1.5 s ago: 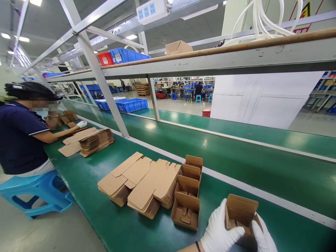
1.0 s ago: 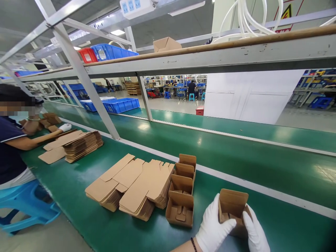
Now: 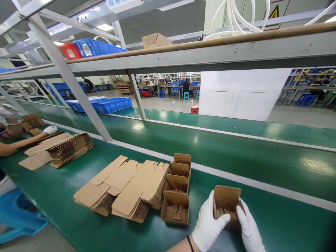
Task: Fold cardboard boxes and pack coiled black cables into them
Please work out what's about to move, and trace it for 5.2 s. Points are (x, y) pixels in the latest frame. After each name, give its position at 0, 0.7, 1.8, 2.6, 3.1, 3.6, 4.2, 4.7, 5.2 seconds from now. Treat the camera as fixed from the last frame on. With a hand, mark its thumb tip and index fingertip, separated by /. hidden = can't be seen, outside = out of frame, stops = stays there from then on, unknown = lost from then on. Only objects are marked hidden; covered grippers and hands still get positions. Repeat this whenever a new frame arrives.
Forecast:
open brown cardboard box: (226, 206) (227, 207) (226, 206) (226, 206) (226, 206) (226, 206) (223, 200) (229, 208) (229, 210)
left hand: (227, 217)/(214, 191) (228, 217)/(214, 191) (227, 217)/(214, 191) (227, 216)/(213, 191) (223, 214)/(209, 192) (225, 214)/(211, 192) (224, 207)/(211, 190) (232, 212)/(219, 193) (233, 228)/(222, 199)
right hand: (239, 204)/(236, 198) (238, 205)/(237, 198) (238, 206)/(236, 198) (239, 205)/(236, 198) (238, 205)/(235, 197) (238, 205)/(234, 197) (236, 202)/(231, 192) (240, 206)/(238, 194) (244, 212)/(238, 199)

